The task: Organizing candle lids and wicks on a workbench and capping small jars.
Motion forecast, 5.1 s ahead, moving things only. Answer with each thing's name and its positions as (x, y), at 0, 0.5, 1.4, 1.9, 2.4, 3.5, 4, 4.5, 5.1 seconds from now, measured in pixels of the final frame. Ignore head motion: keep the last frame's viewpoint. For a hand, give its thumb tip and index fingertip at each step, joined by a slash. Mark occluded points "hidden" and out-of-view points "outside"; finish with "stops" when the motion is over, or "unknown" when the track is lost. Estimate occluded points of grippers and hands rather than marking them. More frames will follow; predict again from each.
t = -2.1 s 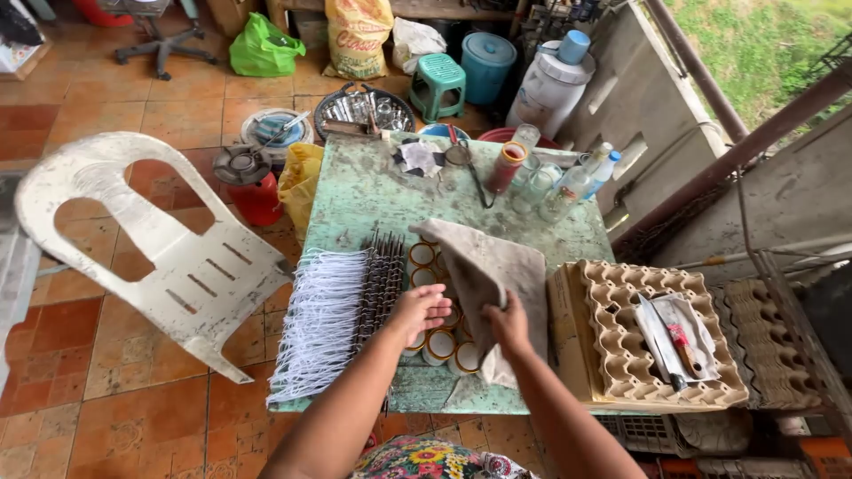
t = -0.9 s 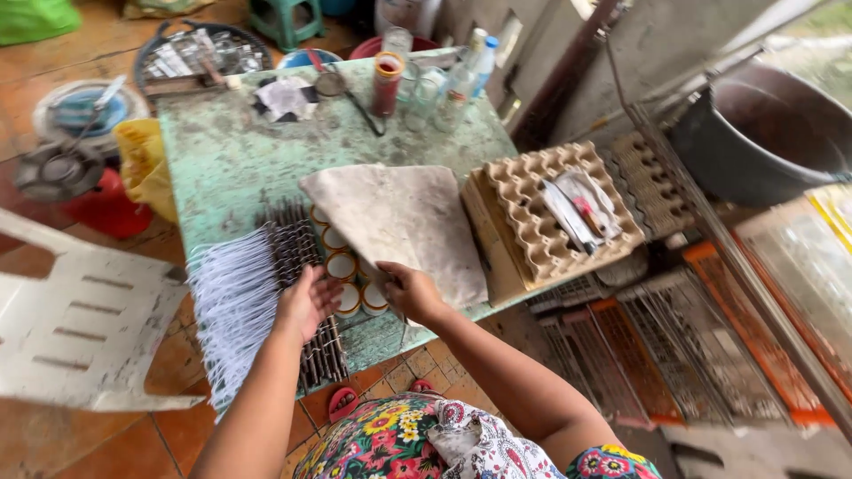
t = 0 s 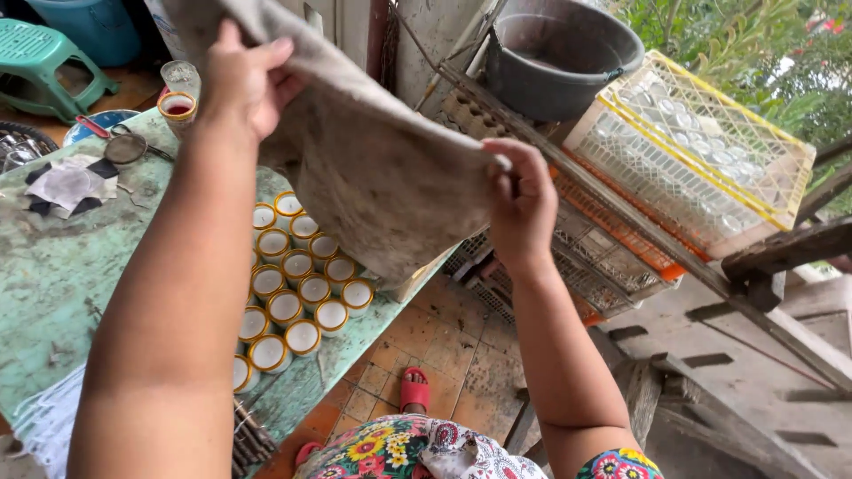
beige towel: (379, 173) (459, 137) (422, 181) (429, 179) stops
clear glass bottle: (271, 99) (271, 99) (271, 99) (271, 99) (271, 98) (265, 78) stops
clear drinking glass: (241, 134) (241, 134) (241, 134) (241, 134) hidden hidden (234, 126) (222, 120) (222, 119)
right hand: (497, 175)/(485, 149) (576, 124)/(552, 122) (386, 176)/(384, 138) (376, 185)/(377, 142) (372, 187)/(370, 141) (371, 185)/(372, 144) (373, 189)/(373, 143) stops

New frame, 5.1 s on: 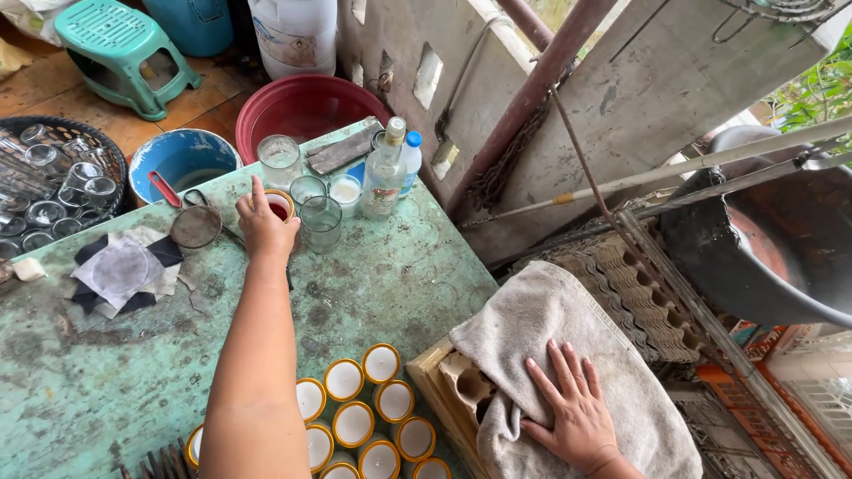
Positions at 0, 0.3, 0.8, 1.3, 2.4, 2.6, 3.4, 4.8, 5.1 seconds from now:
round patchwork rag: (125, 271) (125, 271) (125, 271) (125, 271) (269, 316) (262, 315) (486, 201) (480, 204) (440, 309)
long black scissors: (229, 236) (229, 236) (229, 236) (244, 220) (257, 233) stops
left hand: (298, 219)/(251, 174) (288, 208)/(248, 163) (259, 233)/(226, 231) (284, 259)/(258, 253) (297, 324)/(274, 306) (290, 317)/(270, 305) (479, 212)/(477, 186) (461, 215)/(467, 195) (439, 316)/(448, 317)
right hand: (516, 425)/(528, 362) (515, 425)/(527, 362) (519, 424)/(530, 360) (520, 425)/(531, 359) (519, 422)/(530, 358) (517, 424)/(531, 358) (518, 376)/(524, 361) (523, 395)/(525, 357) (513, 419)/(525, 361)

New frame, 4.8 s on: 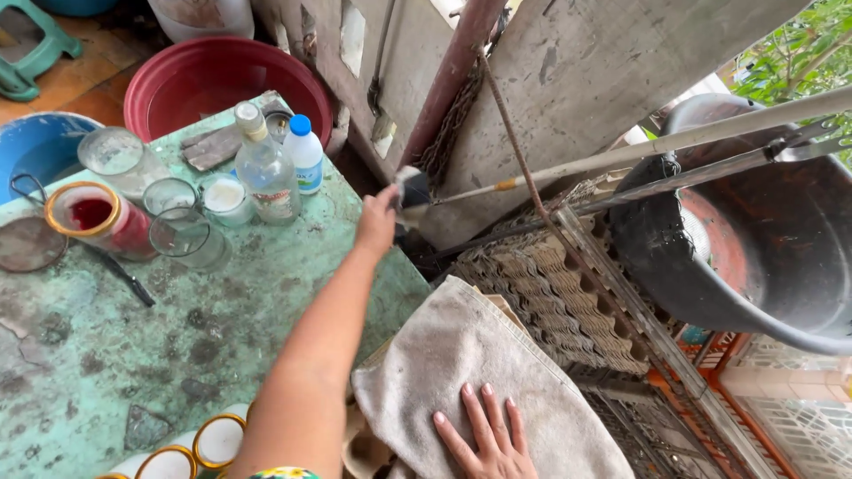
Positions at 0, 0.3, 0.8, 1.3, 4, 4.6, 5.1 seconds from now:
round patchwork rag: (410, 200) (369, 326) (338, 313) (119, 383) (426, 414) outside outside
left hand: (387, 214)/(394, 190) (367, 334)/(378, 334) (315, 302)/(322, 291) (122, 393)/(125, 368) outside outside outside
right hand: (435, 463)/(438, 414) outside/(439, 419) outside/(454, 413) outside/(337, 471) (455, 386)/(447, 371) outside outside

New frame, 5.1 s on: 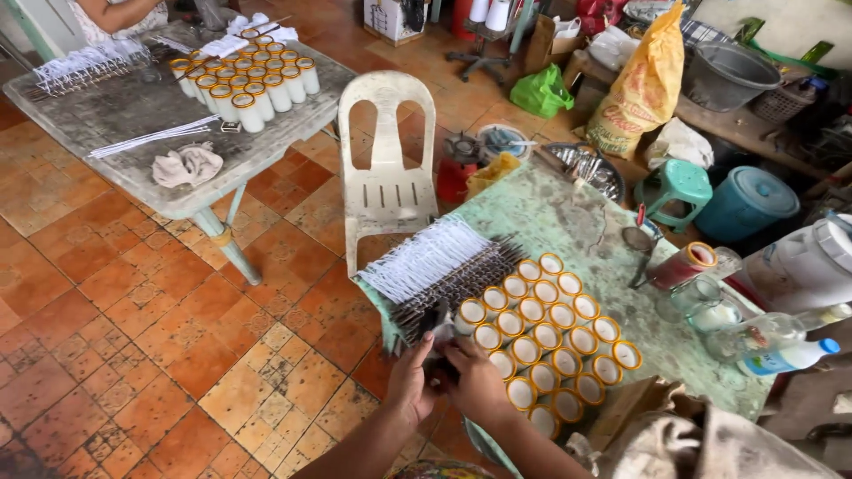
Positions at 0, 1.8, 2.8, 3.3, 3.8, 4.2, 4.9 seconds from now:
round patchwork rag: (442, 353) (414, 217) (504, 160) (505, 157) (557, 179) stops
left hand: (430, 335)/(431, 337) (423, 215)/(419, 192) (526, 157)/(511, 156) (518, 149)/(509, 155) (544, 180)/(560, 159) (509, 150)/(501, 168) (425, 307)/(441, 303)
right hand: (439, 374)/(435, 348) (646, 394)/(682, 401) unknown

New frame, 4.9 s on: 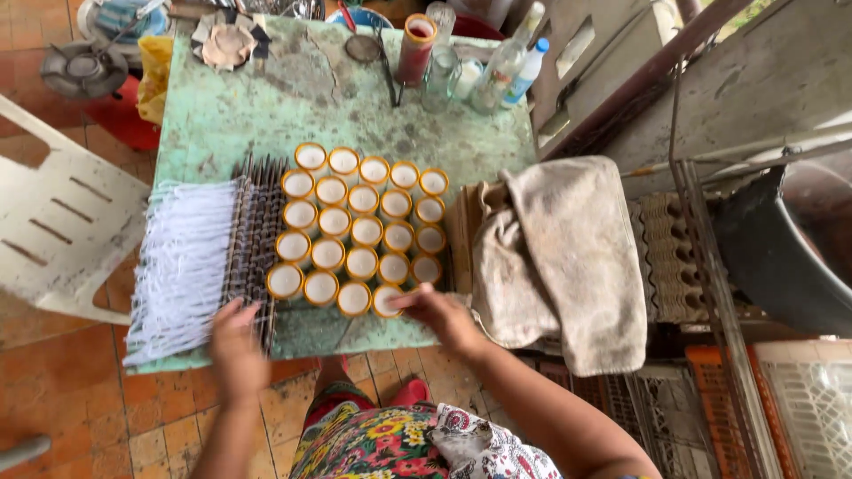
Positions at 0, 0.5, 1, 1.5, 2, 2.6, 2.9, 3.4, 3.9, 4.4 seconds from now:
white candle jar with gold rim: (397, 237) (397, 237) (397, 237) (397, 237) (399, 232) (433, 214) (431, 230) (444, 210) (445, 223) (443, 228)
left hand: (243, 336)/(253, 317) (341, 347)/(331, 316) (372, 285)/(368, 271) (410, 251)/(399, 226) (414, 246)/(402, 223) (453, 227)/(428, 179) (431, 204)/(434, 196) (438, 205)/(431, 203) (440, 205)/(437, 200) (452, 203)/(440, 205)
right hand: (425, 288)/(398, 305) (409, 350)/(351, 347) (411, 308)/(415, 273) (450, 270)/(454, 258) (452, 269)/(452, 256) (419, 247)/(448, 187) (415, 250)/(440, 199) (425, 242)/(456, 187) (431, 251)/(465, 204) (433, 259)/(460, 208)

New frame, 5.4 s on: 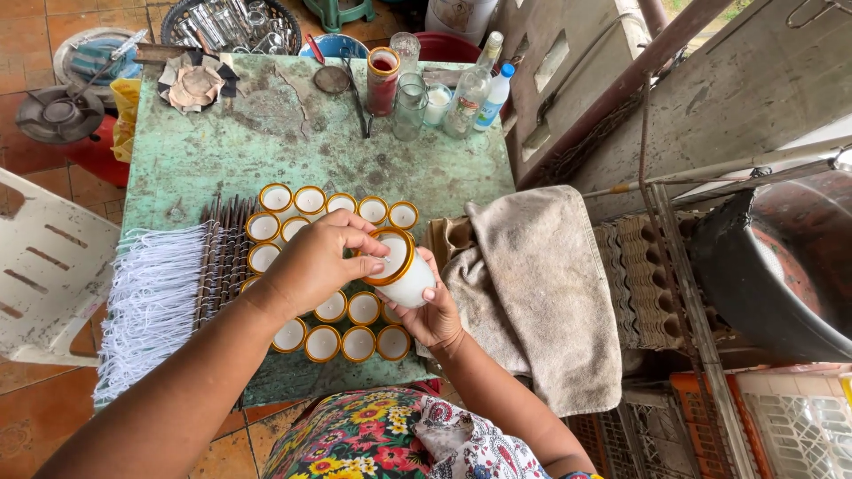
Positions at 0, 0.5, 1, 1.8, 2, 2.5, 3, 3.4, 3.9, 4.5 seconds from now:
white candle jar with gold rim: (398, 267) (402, 269) (404, 260) (398, 273) (396, 290) (400, 288) (409, 282) (397, 282) (346, 284) (385, 157)
left hand: (380, 262)/(382, 256) (393, 259)/(391, 254) (395, 252)/(391, 246) (400, 266)/(392, 257) (397, 277)/(395, 268) (367, 267)/(375, 241) (385, 301)/(394, 267) (381, 312)/(380, 274) (339, 302)/(328, 245) (388, 170)/(386, 134)
right hand: (422, 294)/(415, 255) (447, 256)/(379, 257) (457, 251)/(388, 249) (437, 249)/(373, 277) (433, 255)/(373, 288) (433, 297)/(425, 260) (436, 288)/(431, 260) (426, 291)/(420, 275) (397, 308)/(422, 256) (431, 290)/(460, 250)

